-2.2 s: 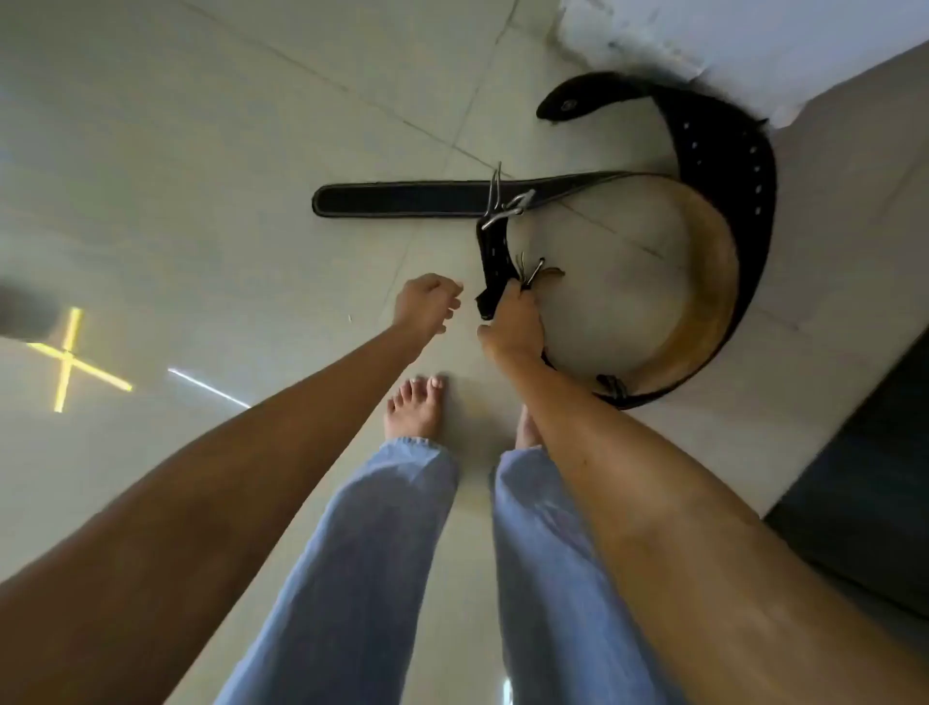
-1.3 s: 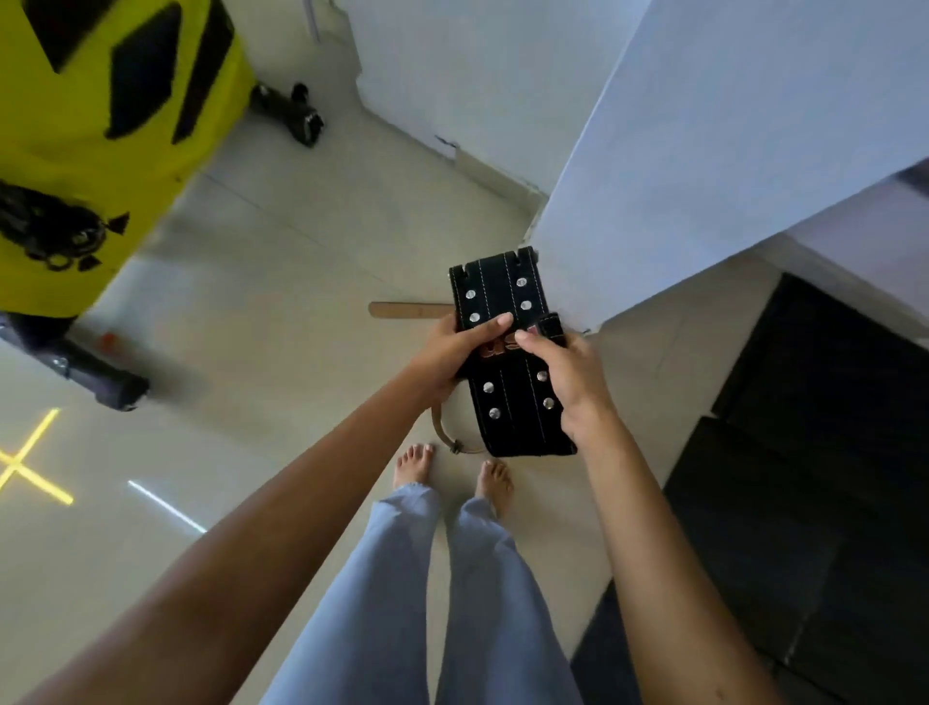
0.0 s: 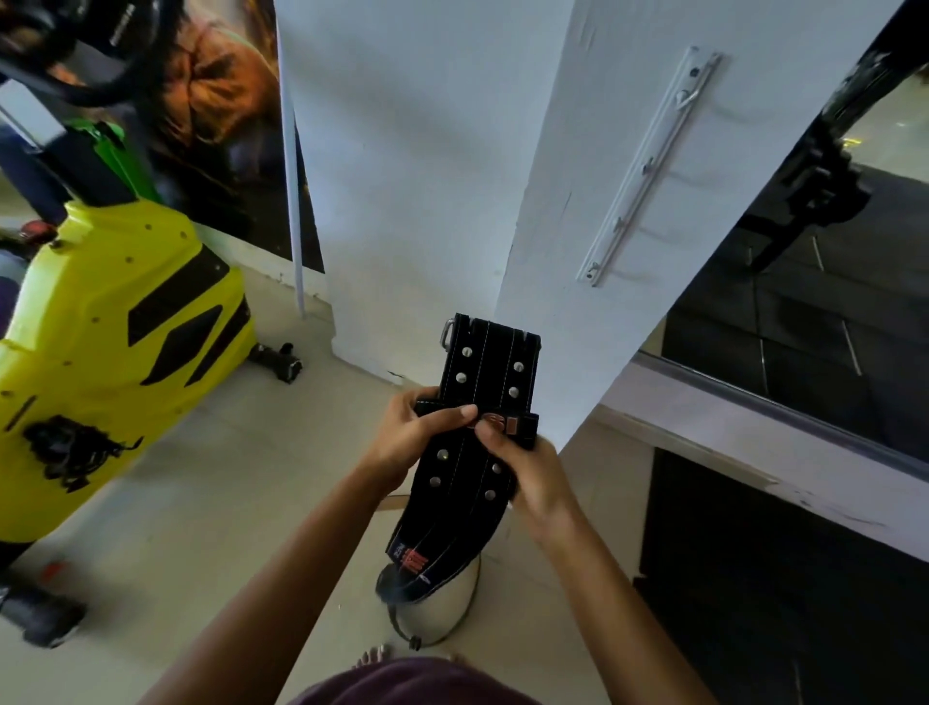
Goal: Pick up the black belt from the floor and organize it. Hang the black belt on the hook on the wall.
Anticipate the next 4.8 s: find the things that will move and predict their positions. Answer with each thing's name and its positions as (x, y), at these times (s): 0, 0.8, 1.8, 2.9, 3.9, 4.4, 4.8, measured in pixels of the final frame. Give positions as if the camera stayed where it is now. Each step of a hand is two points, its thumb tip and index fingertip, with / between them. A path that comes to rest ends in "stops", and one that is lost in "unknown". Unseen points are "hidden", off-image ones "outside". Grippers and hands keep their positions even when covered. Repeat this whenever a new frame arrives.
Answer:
wide black USI weightlifting belt: (462, 487) (452, 486) (463, 458) (471, 497) (512, 437) outside outside
left hand: (472, 410)/(471, 409) (466, 384)/(469, 377) (460, 392)/(471, 372) (462, 491)/(468, 465) (530, 258)/(541, 279) outside unknown
right hand: (476, 433)/(471, 419) (451, 468)/(453, 442) (481, 383)/(485, 368) (505, 405)/(508, 390) (582, 282)/(564, 282) outside unknown

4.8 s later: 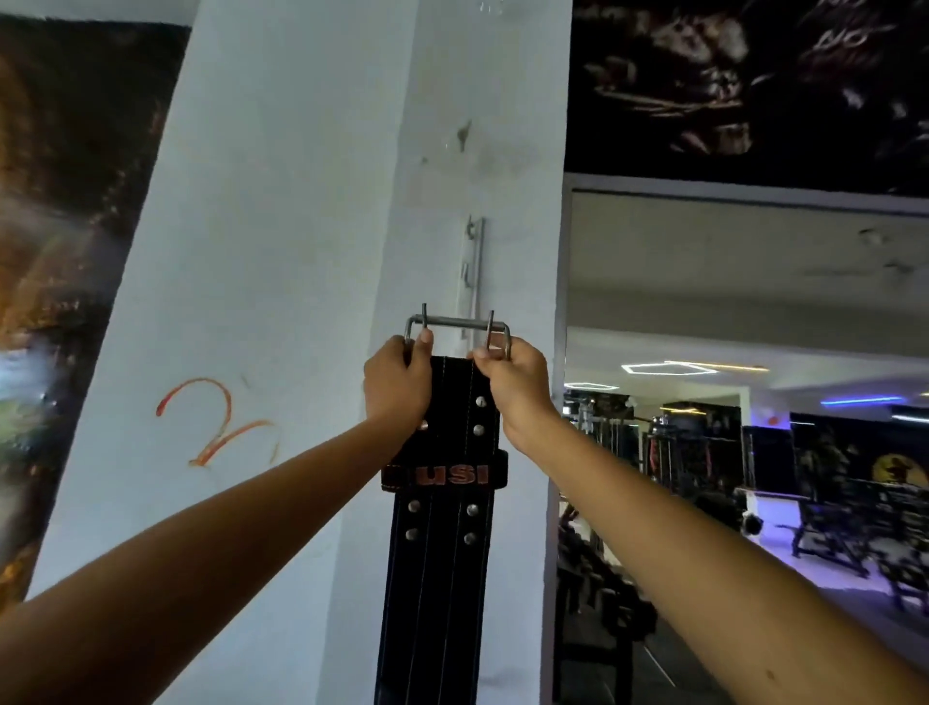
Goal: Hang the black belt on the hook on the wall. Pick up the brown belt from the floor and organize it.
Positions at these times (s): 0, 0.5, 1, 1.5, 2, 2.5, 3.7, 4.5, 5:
wide black USI weightlifting belt: (438, 560) (444, 519) (413, 622) outside stops
left hand: (422, 328)/(423, 364) (428, 335)/(429, 363) (422, 418)/(413, 400) outside outside unknown
right hand: (478, 353)/(475, 350) (477, 349)/(500, 332) (462, 397)/(481, 363) outside/(349, 687) outside unknown

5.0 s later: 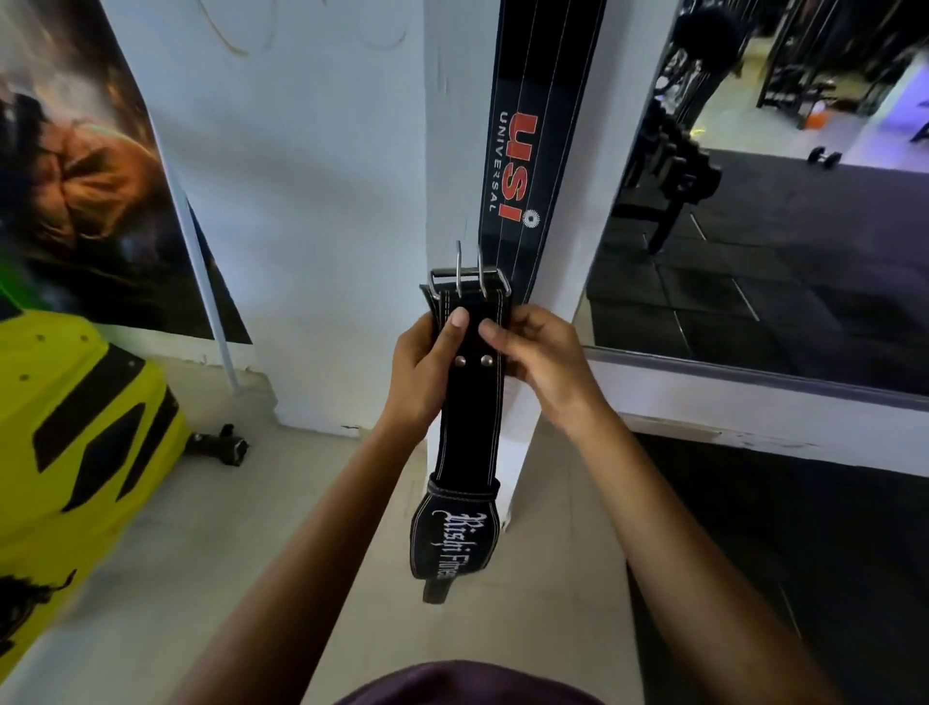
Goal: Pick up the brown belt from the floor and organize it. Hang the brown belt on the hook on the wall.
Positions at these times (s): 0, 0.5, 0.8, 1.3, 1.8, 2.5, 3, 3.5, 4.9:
brown-lined Rishi Fitness leather belt: (462, 487) (437, 486) (433, 491) (445, 515) (459, 490) (495, 443) (508, 392) (510, 220) outside
left hand: (459, 312)/(477, 317) (438, 328)/(455, 335) (445, 456)/(443, 441) (427, 342)/(434, 336) (471, 463)/(470, 445) (513, 285)/(494, 255) (538, 223)/(522, 188) outside outside
right hand: (483, 331)/(484, 324) (459, 372)/(459, 370) (452, 325)/(461, 329) (449, 360)/(449, 355) (489, 334)/(501, 352) (529, 290)/(553, 245) (550, 227)/(575, 195) outside outside

